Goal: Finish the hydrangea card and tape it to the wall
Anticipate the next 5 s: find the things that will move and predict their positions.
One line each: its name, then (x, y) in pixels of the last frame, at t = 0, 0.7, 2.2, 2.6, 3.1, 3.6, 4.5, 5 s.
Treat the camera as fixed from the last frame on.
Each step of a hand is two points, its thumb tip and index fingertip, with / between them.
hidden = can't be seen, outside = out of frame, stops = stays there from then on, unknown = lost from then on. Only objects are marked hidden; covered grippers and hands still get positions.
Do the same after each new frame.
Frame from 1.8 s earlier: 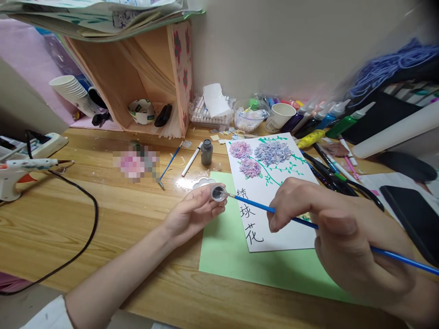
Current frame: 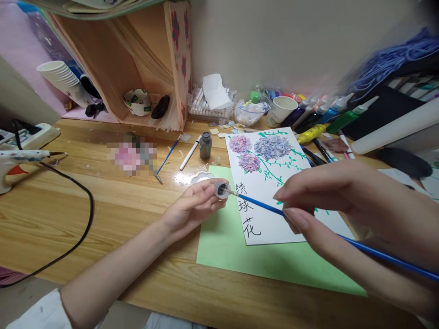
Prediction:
blue fine-tipped paintbrush: (318, 228) (317, 218) (343, 191) (286, 175) (284, 176) (294, 173) (292, 179) (291, 179)
small translucent ink bottle cap: (222, 190) (225, 192) (246, 218) (247, 222) (246, 218) (239, 212) stops
left hand: (216, 187)/(226, 184) (220, 191)/(228, 183) (248, 224)/(250, 213) (248, 231)/(249, 219) (246, 226)/(247, 215) (245, 221)/(245, 210) (244, 217)/(245, 208) (243, 218)/(244, 207)
right hand: (283, 217)/(276, 199) (297, 208)/(284, 206) (318, 180)/(298, 179) (272, 175)/(273, 170) (272, 174)/(263, 168) (279, 175)/(270, 175) (270, 180)/(262, 181) (271, 179)/(261, 180)

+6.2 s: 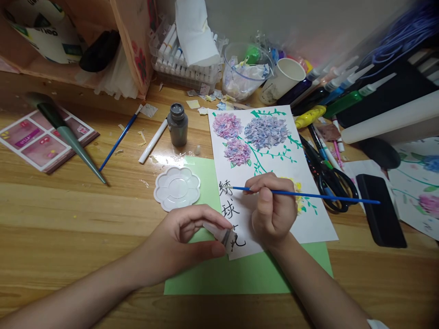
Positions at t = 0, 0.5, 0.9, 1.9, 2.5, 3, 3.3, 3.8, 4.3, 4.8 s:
blue fine-tipped paintbrush: (299, 194) (302, 196) (303, 196) (308, 199) (307, 203) (307, 201) (306, 200) (311, 199) (307, 197) (307, 197)

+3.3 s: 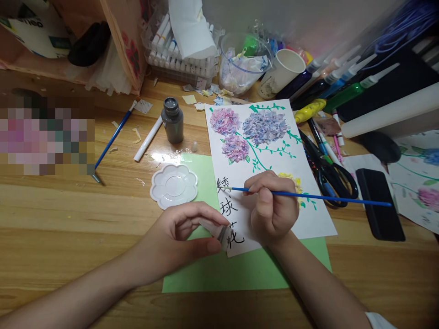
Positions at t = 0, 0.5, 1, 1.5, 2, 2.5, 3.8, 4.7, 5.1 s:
blue fine-tipped paintbrush: (305, 196) (310, 195) (306, 193) (305, 193) (313, 203) (306, 199) (309, 202) (304, 212) (369, 192)
small translucent ink bottle cap: (219, 231) (219, 232) (220, 231) (219, 231) (220, 232) (220, 232) (220, 232) (221, 233) (222, 241)
right hand: (262, 188)/(252, 193) (266, 187)/(255, 192) (264, 187)/(253, 191) (265, 188)/(254, 192) (268, 193)/(256, 199) (260, 192)/(250, 198) (262, 193)/(253, 198) (258, 200)/(249, 205) (353, 188)/(334, 186)

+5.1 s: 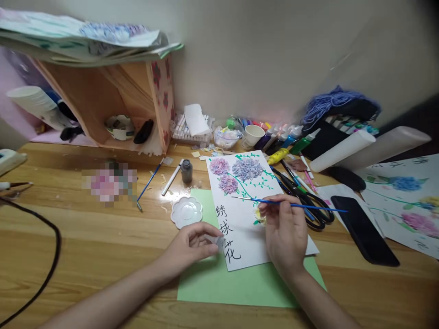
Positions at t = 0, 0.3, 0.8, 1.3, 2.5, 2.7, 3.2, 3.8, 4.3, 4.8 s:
blue fine-tipped paintbrush: (288, 204) (301, 227) (303, 263) (305, 269) (301, 257) (308, 266) (305, 230) (256, 203) (258, 207) (257, 208)
small translucent ink bottle cap: (219, 242) (218, 234) (221, 234) (223, 238) (223, 239) (222, 238) (222, 243) (216, 236) stops
left hand: (221, 248)/(221, 237) (220, 238)/(221, 227) (222, 237)/(224, 230) (223, 239)/(224, 235) (221, 238)/(224, 235) (222, 238)/(224, 236) (222, 242)/(222, 240) (215, 235)/(217, 233) stops
right hand: (283, 203)/(273, 202) (296, 221)/(285, 223) (275, 256)/(265, 253) (271, 257)/(262, 256) (278, 252)/(268, 252) (283, 257)/(272, 258) (290, 225)/(280, 222) (245, 203)/(239, 201) (244, 210)/(235, 212) (242, 210)/(234, 213)

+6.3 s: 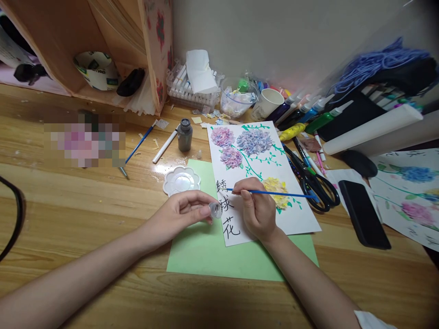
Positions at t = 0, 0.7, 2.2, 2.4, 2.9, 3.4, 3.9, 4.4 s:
blue fine-tipped paintbrush: (266, 193) (269, 191) (272, 187) (273, 187) (288, 189) (309, 205) (293, 232) (305, 236)
left hand: (215, 208)/(217, 206) (215, 209)/(217, 209) (215, 209)/(217, 208) (215, 209)/(217, 208) (216, 210)/(217, 207) (220, 217)/(218, 207) stops
right hand: (244, 191)/(234, 193) (245, 190)/(236, 192) (249, 186)/(239, 188) (248, 186)/(238, 188) (267, 182)/(255, 177) (298, 203)/(287, 202) (265, 230)/(255, 226) (275, 230)/(265, 229)

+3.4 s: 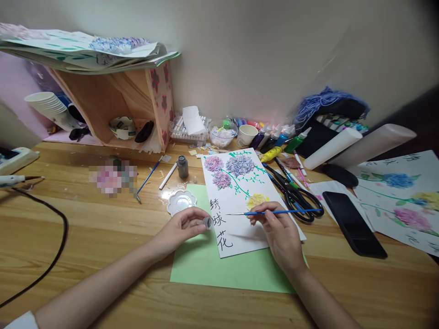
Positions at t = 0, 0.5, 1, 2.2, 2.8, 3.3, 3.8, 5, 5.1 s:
blue fine-tipped paintbrush: (273, 212) (262, 234) (269, 235) (275, 166) (266, 166) (261, 167) (266, 168) (259, 212) (258, 210)
small translucent ink bottle cap: (207, 222) (209, 225) (209, 225) (212, 229) (213, 229) (213, 229) (214, 229) (204, 218) (203, 219)
left hand: (209, 227)/(209, 220) (211, 231)/(211, 222) (210, 229)/(211, 221) (212, 231)/(213, 225) (213, 230)/(215, 227) (212, 231)/(214, 226) (213, 231)/(216, 227) (201, 219)/(209, 215) (200, 220)/(208, 216)
right hand: (266, 211)/(258, 211) (243, 234)/(235, 231) (250, 234)/(241, 232) (265, 170)/(261, 173) (254, 171)/(249, 175) (251, 172)/(245, 176) (251, 175)/(245, 179) (244, 215)/(234, 217) (244, 214)/(234, 217)

